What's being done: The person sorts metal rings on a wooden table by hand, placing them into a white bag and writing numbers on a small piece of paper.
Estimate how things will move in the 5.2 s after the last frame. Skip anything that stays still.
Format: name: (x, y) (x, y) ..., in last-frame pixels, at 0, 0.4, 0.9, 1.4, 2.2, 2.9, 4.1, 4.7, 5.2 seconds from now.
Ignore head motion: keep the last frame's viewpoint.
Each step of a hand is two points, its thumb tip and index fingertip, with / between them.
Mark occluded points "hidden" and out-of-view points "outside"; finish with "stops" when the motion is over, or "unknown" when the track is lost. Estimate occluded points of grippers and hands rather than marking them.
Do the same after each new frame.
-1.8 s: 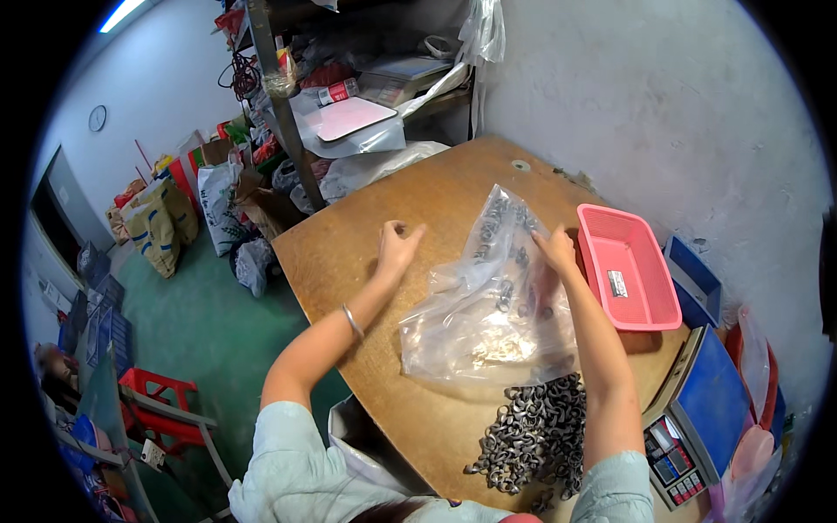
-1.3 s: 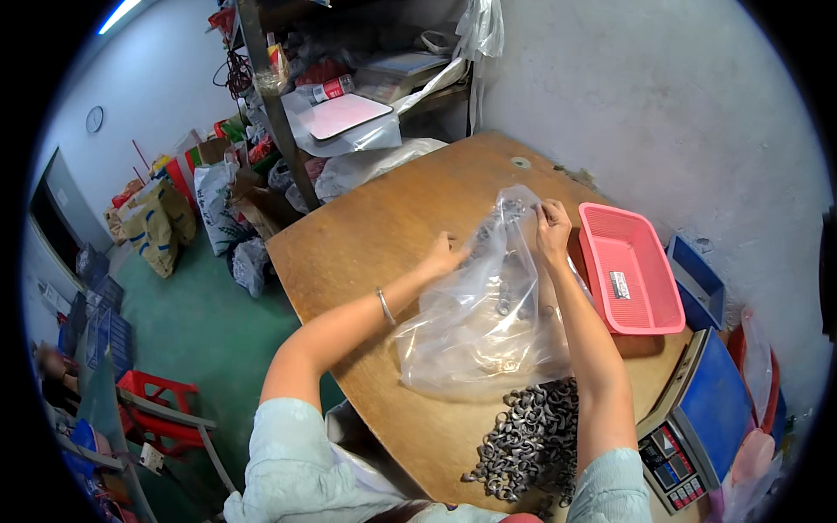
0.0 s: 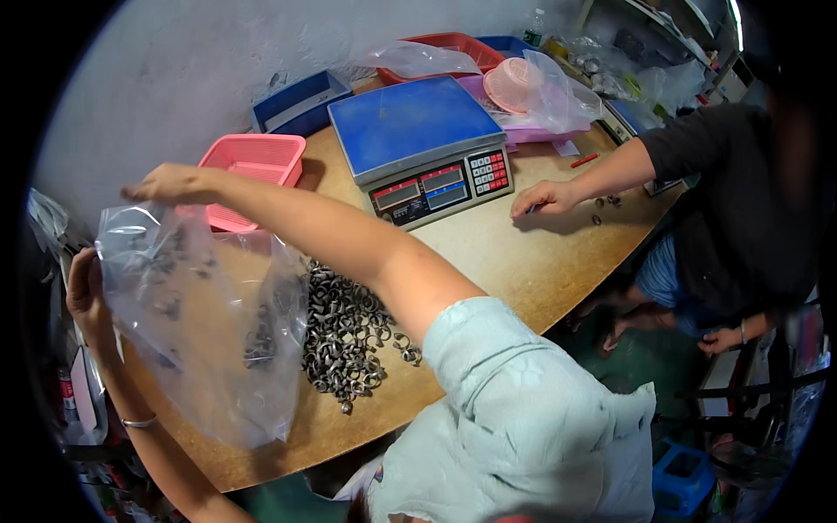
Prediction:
clear plastic bag: (209, 314) (212, 320) (193, 328) (168, 316) (114, 303) (126, 275) (130, 250) (95, 225) (102, 285)
left hand: (94, 266)/(96, 253) (106, 255)/(104, 242) (132, 310)/(143, 297) (60, 315)/(70, 332) unknown
right hand: (137, 209)/(148, 200) (130, 192)/(131, 193) (68, 181)/(67, 185) unknown

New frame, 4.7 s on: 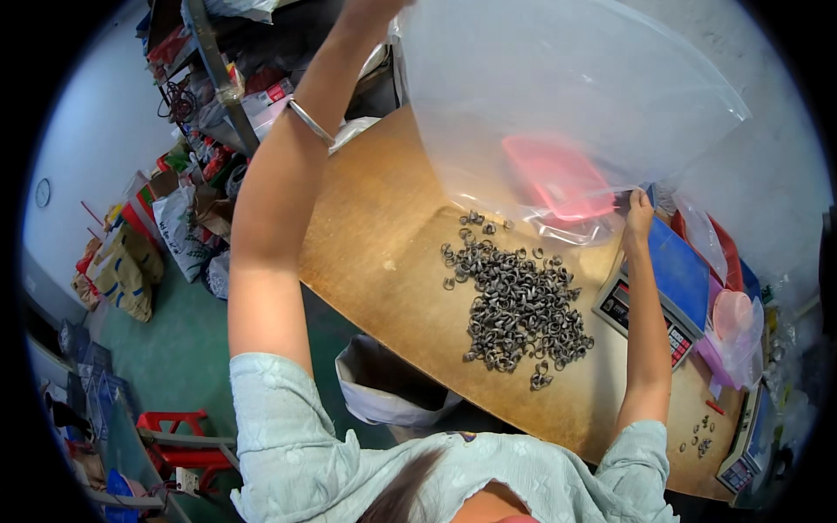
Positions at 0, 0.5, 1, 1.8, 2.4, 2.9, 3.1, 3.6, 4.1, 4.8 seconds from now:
clear plastic bag: (556, 105) (427, 104) (383, 172) (425, 206) stops
small bunch of metal rings: hidden hidden hidden hidden hidden (539, 367) (557, 370) (543, 380) hidden hidden
left hand: outside (318, 58)/(281, 91) (330, 162)/(330, 156) (492, 315)/(486, 283) (489, 384)/(495, 353) (438, 415)/(443, 407) (473, 407)/(477, 395) (512, 385)/(515, 365) (421, 391)/(423, 390) (440, 421)/(438, 417)
right hand: (634, 183)/(622, 182) (525, 125)/(516, 121) (476, 186)/(487, 177) (571, 368)/(591, 349) (539, 384)/(542, 364) (542, 375)/(548, 370) (558, 375)/(562, 368) (553, 376)/(546, 372) (535, 394)/(539, 382) (537, 384)/(543, 378)

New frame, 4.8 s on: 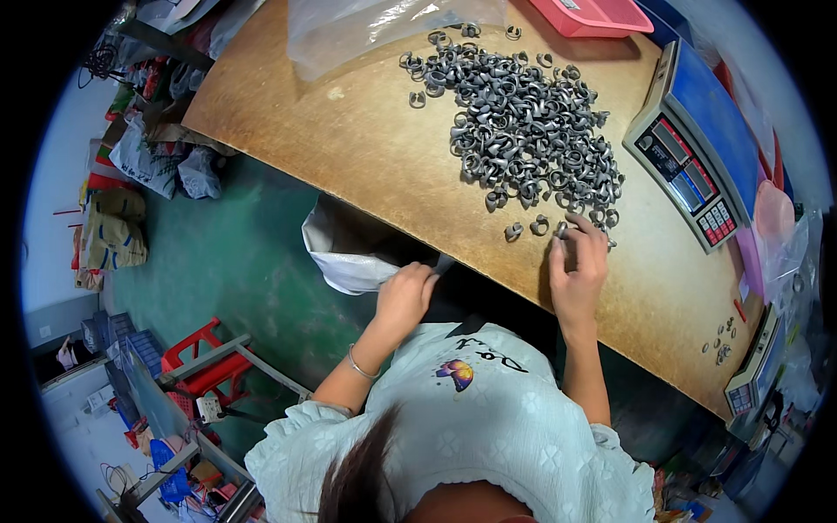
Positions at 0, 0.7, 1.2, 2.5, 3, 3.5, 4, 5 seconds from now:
white woven sack: (364, 248) (364, 248) (364, 248) (364, 248) (364, 248) (364, 248) (364, 248) (375, 266)
metal ring: (513, 231) (513, 231) (464, 290) (524, 288) hidden hidden hidden hidden
few metal rings: hidden hidden hidden hidden (594, 217) (533, 273) (507, 284) hidden
left hand: (434, 282)/(432, 278) (442, 264)/(453, 277) (458, 268)/(478, 287) (532, 260)/(551, 257) (403, 258)/(411, 255) (484, 279)/(504, 295) (495, 265)/(520, 274) (416, 330)/(403, 335)
right hand: (556, 241)/(564, 234) (507, 267)/(516, 253) (489, 288)/(494, 279) (594, 253)/(597, 245) (584, 227)/(605, 211) (531, 281)/(539, 264) (525, 280)/(531, 268) (450, 311)/(434, 290)

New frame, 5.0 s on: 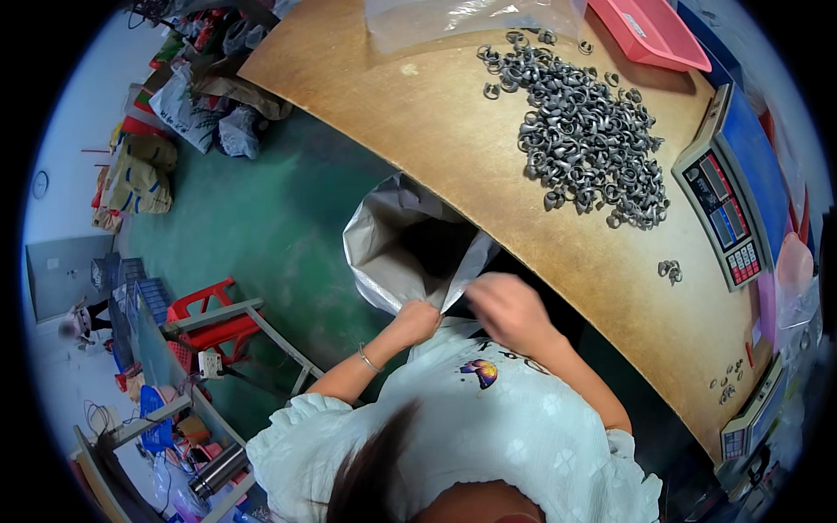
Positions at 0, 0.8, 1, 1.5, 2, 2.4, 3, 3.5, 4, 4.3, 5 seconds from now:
handful of metal rings: hidden hidden hidden (572, 206) (585, 237) (576, 241) (556, 221) (469, 242) hidden hidden hidden
left hand: (441, 320)/(426, 323) (519, 258)/(520, 239) (553, 218)/(558, 197) (450, 255)/(447, 243) (581, 251)/(588, 229) (573, 232)/(582, 230) (564, 222)/(562, 217) (463, 233)/(469, 231) (441, 249)/(442, 243) (561, 227)/(574, 214) (483, 265)/(485, 257)
right hand: (487, 302)/(478, 278) (543, 281)/(538, 257) (571, 225)/(570, 204) (559, 241)/(567, 210) (622, 251)/(633, 242) (590, 252)/(598, 241) (594, 250)/(604, 233) (612, 261)/(628, 244) (609, 263)/(629, 244) (601, 258)/(613, 247) (596, 231)/(608, 210)

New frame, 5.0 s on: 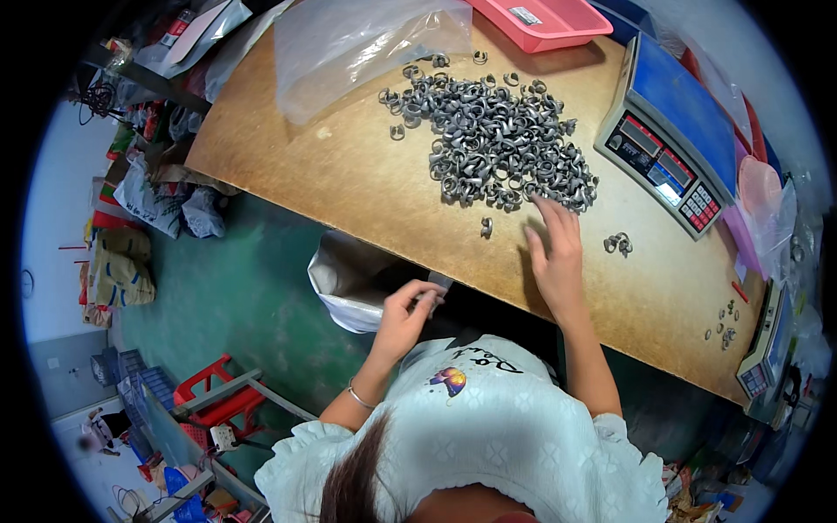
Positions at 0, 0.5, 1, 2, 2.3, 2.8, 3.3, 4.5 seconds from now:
tangled cluster of metal rings: hidden (530, 230) (541, 248) (511, 272) (474, 276) hidden hidden hidden
left hand: (433, 293)/(435, 285) (480, 281)/(481, 262) (519, 256)/(520, 223) (496, 271)/(510, 254) (480, 276)/(486, 269) (421, 290)/(417, 282) (487, 241)/(508, 244) (503, 222)/(499, 213)
right hand: (526, 232)/(531, 208) (542, 244)/(544, 239) (569, 243)/(550, 235) (529, 268)/(520, 255) (517, 272)/(513, 258) (553, 256)/(562, 237) (505, 270)/(512, 248) (550, 232)/(560, 204)

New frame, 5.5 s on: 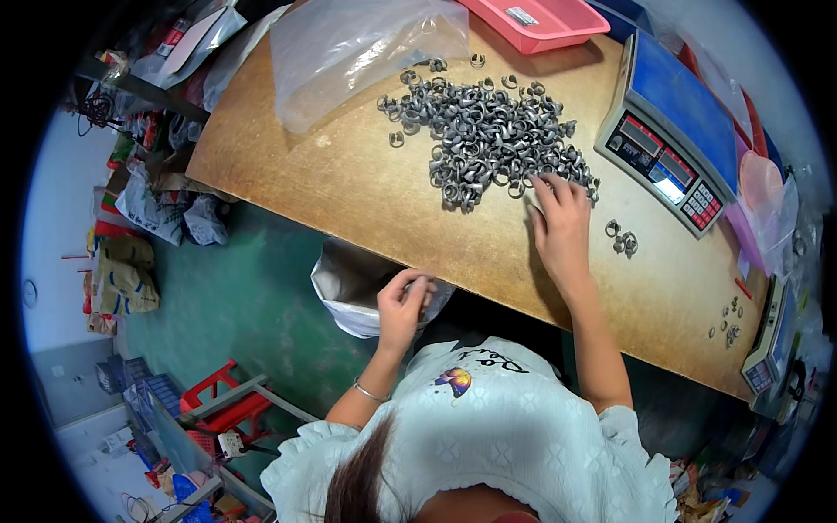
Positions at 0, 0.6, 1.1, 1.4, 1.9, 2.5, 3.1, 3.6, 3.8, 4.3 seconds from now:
handful of metal rings: hidden (505, 232) (511, 250) (514, 248) (509, 249) (525, 260) (496, 282) hidden hidden hidden
metal ring: hidden (557, 242) (561, 231) (615, 263) (731, 325) hidden hidden hidden hidden hidden
left hand: (424, 278)/(432, 276) (506, 239)/(510, 219) (508, 245)/(520, 234) (512, 249)/(520, 235) (511, 247)/(518, 234) (530, 260)/(538, 245) (498, 277)/(508, 274) (390, 285)/(381, 272) (429, 289)/(419, 271) (530, 229)/(534, 203)
right hand: (535, 208)/(534, 190) (572, 251)/(577, 226) (562, 226)/(563, 219) (624, 255)/(619, 254) (726, 324)/(732, 327) (599, 249)/(609, 229) (576, 255)/(590, 234) (585, 249)/(594, 226) (591, 202)/(602, 184) (568, 218)/(571, 200)

